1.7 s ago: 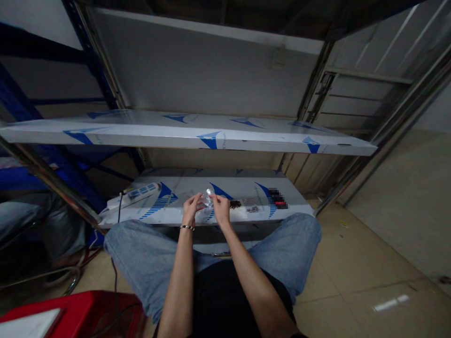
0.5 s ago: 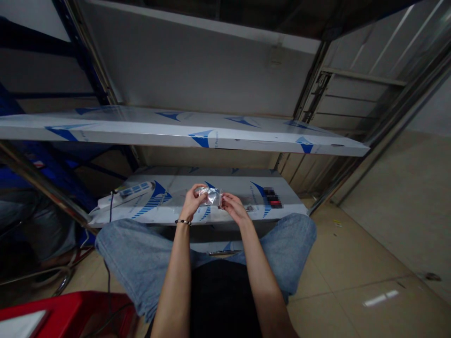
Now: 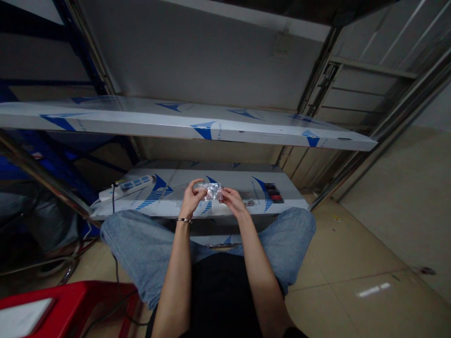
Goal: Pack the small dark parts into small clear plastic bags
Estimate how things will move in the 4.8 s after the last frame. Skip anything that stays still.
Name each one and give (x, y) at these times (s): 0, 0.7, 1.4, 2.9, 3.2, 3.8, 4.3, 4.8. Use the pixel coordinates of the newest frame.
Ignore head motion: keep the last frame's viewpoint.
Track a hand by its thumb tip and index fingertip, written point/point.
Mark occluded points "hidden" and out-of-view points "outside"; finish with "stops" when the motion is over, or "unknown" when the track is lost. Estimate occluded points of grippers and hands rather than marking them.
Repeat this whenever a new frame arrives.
small clear plastic bag: (213, 192) (218, 194) (217, 197) (207, 201) (206, 200) (207, 201) (211, 202) (212, 203)
small dark part: hidden hidden hidden hidden hidden (222, 198) (215, 185) (213, 191)
left hand: (208, 190)/(204, 180) (219, 207)/(216, 185) (219, 195)/(222, 187) (209, 195)/(208, 191) (207, 190)/(207, 186) (208, 189)/(211, 186) (216, 193)/(215, 190) (219, 197)/(220, 194)
right hand: (220, 192)/(220, 191) (221, 190)/(222, 188) (218, 193)/(216, 193) (221, 199)/(222, 198) (220, 201)/(221, 200) (223, 197)/(222, 197) (217, 186)/(216, 185) (214, 192)/(213, 192)

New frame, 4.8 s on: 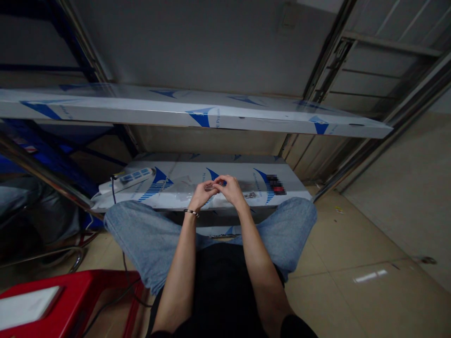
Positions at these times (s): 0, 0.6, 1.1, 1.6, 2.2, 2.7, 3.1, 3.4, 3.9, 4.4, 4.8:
small dark part: hidden hidden hidden hidden (225, 193) (221, 178) (215, 182) hidden hidden hidden hidden
right hand: (214, 185)/(213, 185) (216, 185)/(213, 187) (204, 202)/(191, 197) (182, 324)/outside (227, 193)/(227, 194) (221, 178)/(221, 180) (216, 183)/(215, 183) (213, 186)/(213, 187) (216, 192)/(215, 195) (210, 197)/(211, 197) (208, 200)/(209, 200)

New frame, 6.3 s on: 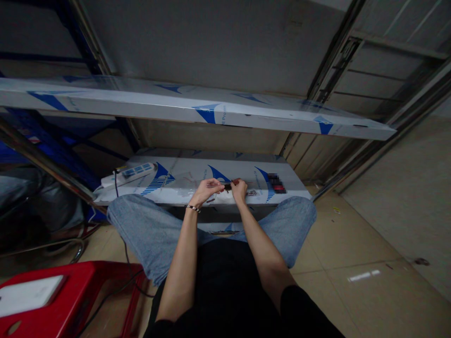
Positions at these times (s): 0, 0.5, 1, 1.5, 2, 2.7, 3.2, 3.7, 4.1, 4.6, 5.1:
small clear plastic bag: (212, 195) (213, 194) (213, 192) (214, 192) (213, 196) (216, 191) (211, 188) (214, 175) (214, 177) (215, 175) (216, 171)
small dark part: (232, 182) (215, 180) hidden hidden hidden hidden hidden hidden hidden hidden hidden
small dark part: hidden hidden hidden (227, 190) (218, 173) hidden hidden hidden hidden hidden hidden
left hand: (225, 187)/(221, 188) (225, 188)/(224, 187) (217, 181)/(216, 181) (212, 179)/(213, 179) (223, 187)/(221, 187) (220, 182)/(220, 183) (215, 176)/(215, 171) (220, 181)/(219, 181) stops
right hand: (231, 183)/(232, 183) (215, 181)/(215, 181) (239, 184)/(236, 183) (227, 192)/(228, 192) (219, 172)/(218, 172) (222, 173)/(220, 177) (210, 193)/(212, 194) (216, 182)/(217, 187) (217, 182)/(217, 185) (218, 180)/(218, 182) (222, 176)/(222, 179)

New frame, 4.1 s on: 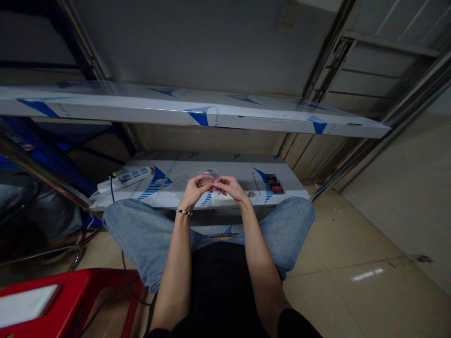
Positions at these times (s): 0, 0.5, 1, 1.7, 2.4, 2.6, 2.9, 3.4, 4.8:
small clear plastic bag: (210, 179) (211, 177) (212, 174) (222, 168) (211, 180) (209, 190) (208, 191) (211, 196) (210, 198)
left hand: (215, 184)/(213, 181) (214, 182)/(212, 184) (215, 182)/(212, 183) (219, 177)/(216, 172) (215, 176)/(218, 171) (211, 178)/(215, 177) (210, 178)/(210, 177) (221, 185)/(220, 187) (223, 191)/(221, 191)
right hand: (213, 185)/(214, 187) (214, 183)/(214, 185) (218, 178)/(218, 181) (226, 171)/(223, 173) (215, 185)/(216, 187) (214, 195)/(214, 193) (238, 191)/(236, 191) (236, 192)/(235, 191) (212, 184)/(212, 185)

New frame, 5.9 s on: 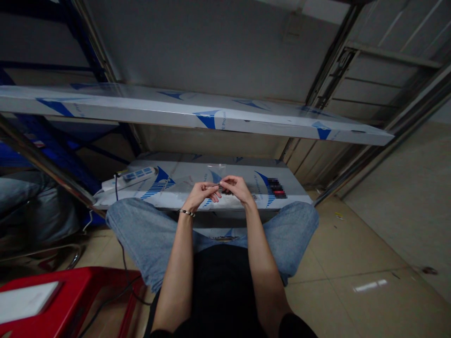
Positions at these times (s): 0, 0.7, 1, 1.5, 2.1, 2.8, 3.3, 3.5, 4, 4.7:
small clear plastic bag: (218, 178) (216, 180) (219, 183) (217, 183) (211, 183) (219, 185) (221, 187) (222, 188) (218, 188) (220, 193)
left hand: (220, 188)/(221, 189) (214, 176)/(215, 179) (217, 177)/(218, 180) (213, 174)/(215, 180) (204, 174)/(206, 180) (218, 174)/(218, 184) (220, 175)/(220, 184) (220, 176)/(222, 182) (217, 178)/(216, 181) (219, 182)/(218, 185)
right hand: (220, 184)/(222, 184) (218, 187)/(220, 189) (224, 174)/(224, 181) (223, 175)/(222, 182) (212, 172)/(213, 179) (221, 176)/(222, 182) (221, 176)/(223, 180) (222, 176)/(225, 182) (220, 181)/(221, 182) (224, 184)/(229, 185)

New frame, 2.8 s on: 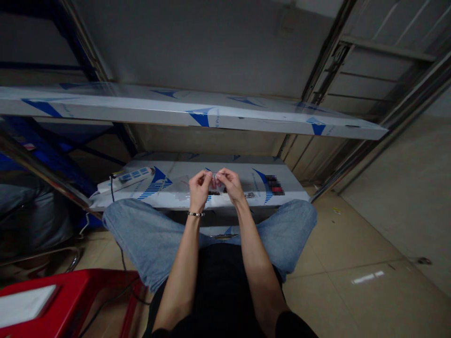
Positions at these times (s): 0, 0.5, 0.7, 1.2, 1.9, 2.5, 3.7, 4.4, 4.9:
small clear plastic bag: (214, 184) (216, 186) (217, 186) (214, 186) (217, 192) (253, 184) (247, 195) stops
small clear plastic bag: hidden hidden hidden hidden hidden hidden (189, 190) (194, 183) (201, 174)
left hand: (213, 173)/(214, 183) (215, 173)/(216, 182) (216, 175)/(218, 181) (213, 177)/(213, 179) (216, 181)/(214, 183) (178, 181)/(181, 181) (150, 188)/(156, 197) (182, 188)/(182, 189) (183, 190)/(181, 191)
right hand: (216, 174)/(218, 180) (217, 174)/(219, 179) (218, 175)/(221, 180) (216, 179)/(218, 181) (221, 182)/(225, 183) (254, 178)/(258, 180) (186, 193)/(185, 186) (201, 177)/(198, 173) (201, 178)/(201, 177)

